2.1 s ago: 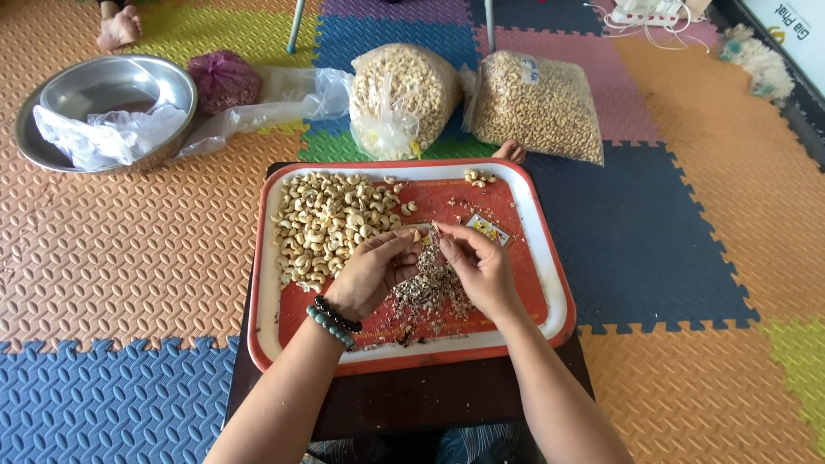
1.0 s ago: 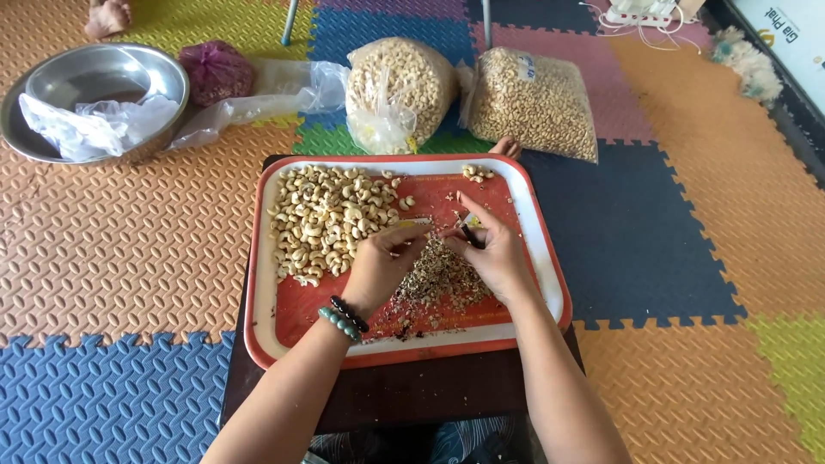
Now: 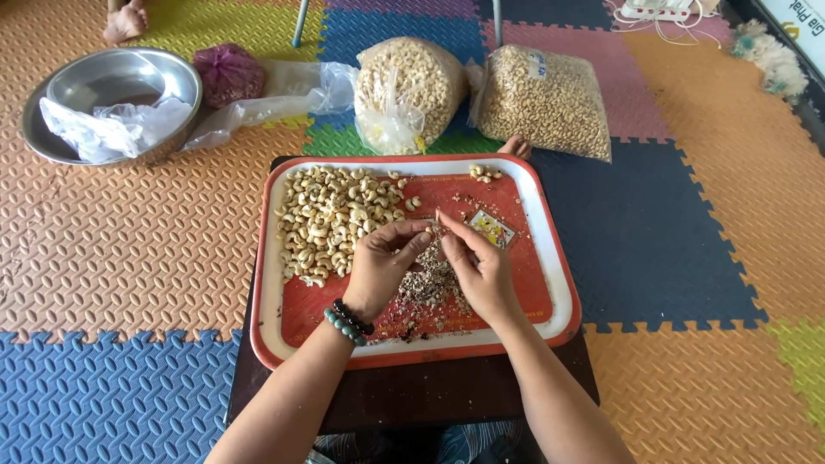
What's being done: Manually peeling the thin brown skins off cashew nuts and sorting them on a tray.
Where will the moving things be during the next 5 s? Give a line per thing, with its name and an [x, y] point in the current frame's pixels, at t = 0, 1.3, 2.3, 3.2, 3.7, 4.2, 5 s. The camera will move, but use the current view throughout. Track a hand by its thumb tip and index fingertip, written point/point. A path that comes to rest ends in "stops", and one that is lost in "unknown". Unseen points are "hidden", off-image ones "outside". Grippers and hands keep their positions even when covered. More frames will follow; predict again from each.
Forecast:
small dark-handled peeling knife: [454, 242] [449, 248] [448, 247] [452, 247] [530, 193] [490, 169] [456, 232]
cashew nut: hidden hidden hidden hidden hidden [479, 170] [415, 224]
left hand: [428, 236]/[428, 229] [428, 234]/[425, 233] [426, 234]/[424, 223] [422, 234]/[422, 226] [388, 211]/[378, 188] [400, 226]/[394, 204] [407, 223]/[411, 219]
right hand: [443, 240]/[437, 216] [440, 243]/[433, 229] [436, 245]/[431, 226] [434, 240]/[429, 231] [500, 176]/[546, 154] [479, 176]/[484, 138] [431, 224]/[443, 187]

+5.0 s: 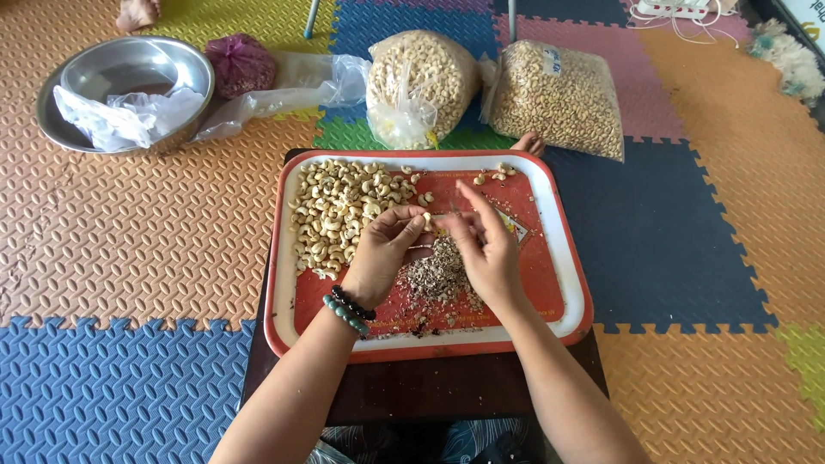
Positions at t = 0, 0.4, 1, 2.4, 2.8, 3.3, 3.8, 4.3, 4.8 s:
small dark-handled peeling knife: [469, 228] [460, 233] [460, 232] [449, 227] [464, 233] [457, 243] stops
right hand: [444, 219]/[457, 182] [442, 230]/[437, 205] [445, 231]/[438, 209] [426, 231]/[427, 178] [447, 226]/[440, 199] [439, 234]/[433, 215] [440, 234]/[433, 216] [441, 236]/[435, 219] [447, 228]/[437, 216]

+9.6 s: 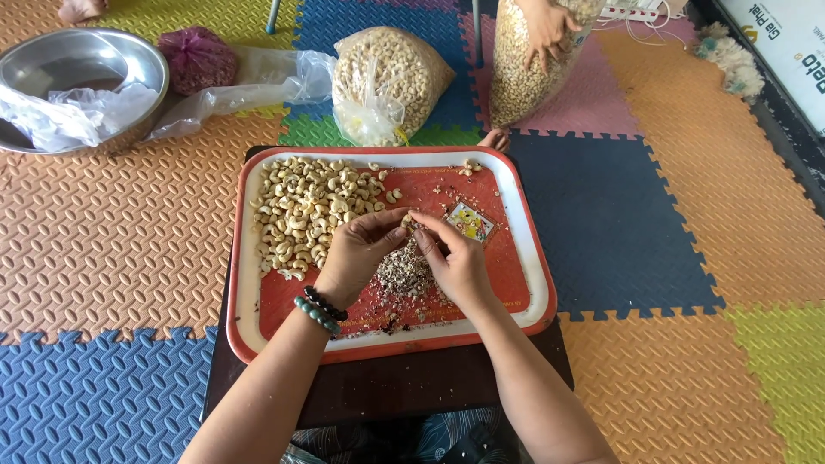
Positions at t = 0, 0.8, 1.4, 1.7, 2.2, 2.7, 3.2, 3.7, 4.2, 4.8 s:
small dark-handled peeling knife: [432, 240] [438, 240] [433, 241] [437, 240] [435, 241] [441, 241] [435, 243] [480, 208] [487, 165] [423, 226]
cashew nut: hidden hidden hidden hidden hidden hidden hidden hidden [468, 167] [407, 224]
left hand: [401, 231]/[399, 211] [395, 224]/[402, 220] [400, 228]/[401, 214] [402, 230]/[402, 216] [401, 230]/[401, 216] [402, 229]/[405, 218] [401, 225]/[401, 215] [372, 210]/[366, 191] [385, 222]/[387, 207] [397, 224]/[391, 193]
right hand: [416, 230]/[411, 212] [422, 231]/[413, 214] [419, 237]/[411, 216] [422, 234]/[415, 218] [419, 236]/[413, 218] [424, 227]/[416, 218] [421, 230]/[411, 218] [461, 206]/[482, 164] [470, 167]/[483, 132] [410, 224]/[415, 191]

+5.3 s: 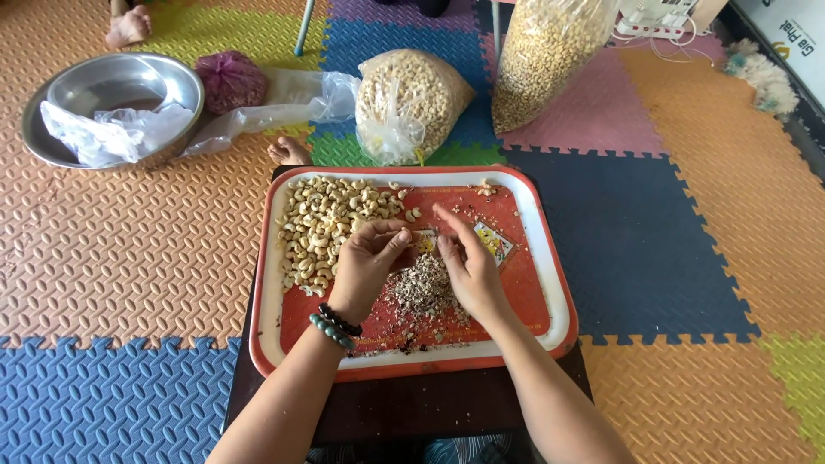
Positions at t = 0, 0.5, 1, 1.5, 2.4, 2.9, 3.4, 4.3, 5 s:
small dark-handled peeling knife: [455, 246] [444, 249] hidden hidden [446, 251] [442, 247] [450, 247] [493, 182] [454, 241]
cashew nut: hidden hidden hidden hidden hidden hidden hidden [481, 186] [420, 239]
left hand: [404, 233]/[404, 223] [408, 238]/[411, 226] [414, 240]/[417, 232] [420, 244]/[416, 231] [418, 239]/[419, 233] [413, 239]/[413, 236] [422, 242]/[412, 235] [398, 239]/[396, 226] [418, 246]/[418, 235]
right hand: [436, 237]/[435, 204] [429, 244]/[422, 223] [438, 240]/[426, 223] [437, 244]/[426, 223] [432, 243]/[426, 220] [427, 246]/[419, 219] [435, 241]/[425, 226] [480, 187]/[488, 162] [424, 240]/[435, 196]

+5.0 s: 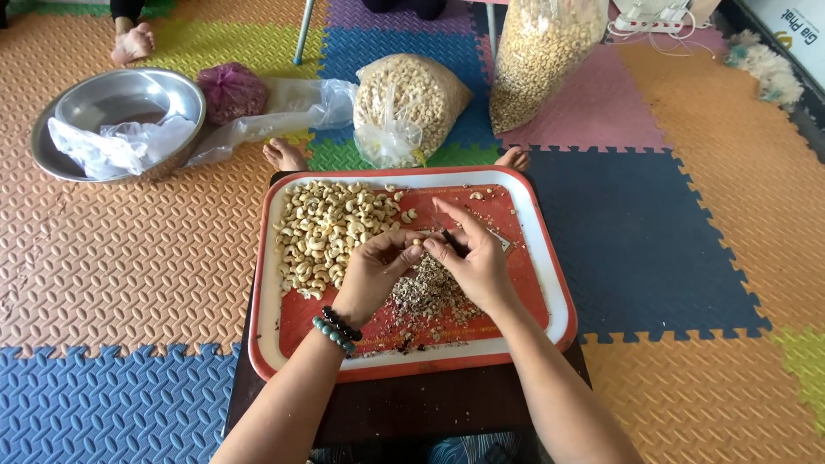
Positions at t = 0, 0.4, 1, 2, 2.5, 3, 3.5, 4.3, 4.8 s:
right hand: [423, 242]/[433, 198] [425, 248]/[419, 219] [426, 246]/[418, 229] [429, 243]/[420, 233] [428, 246]/[423, 226] [427, 247]/[421, 229] stops

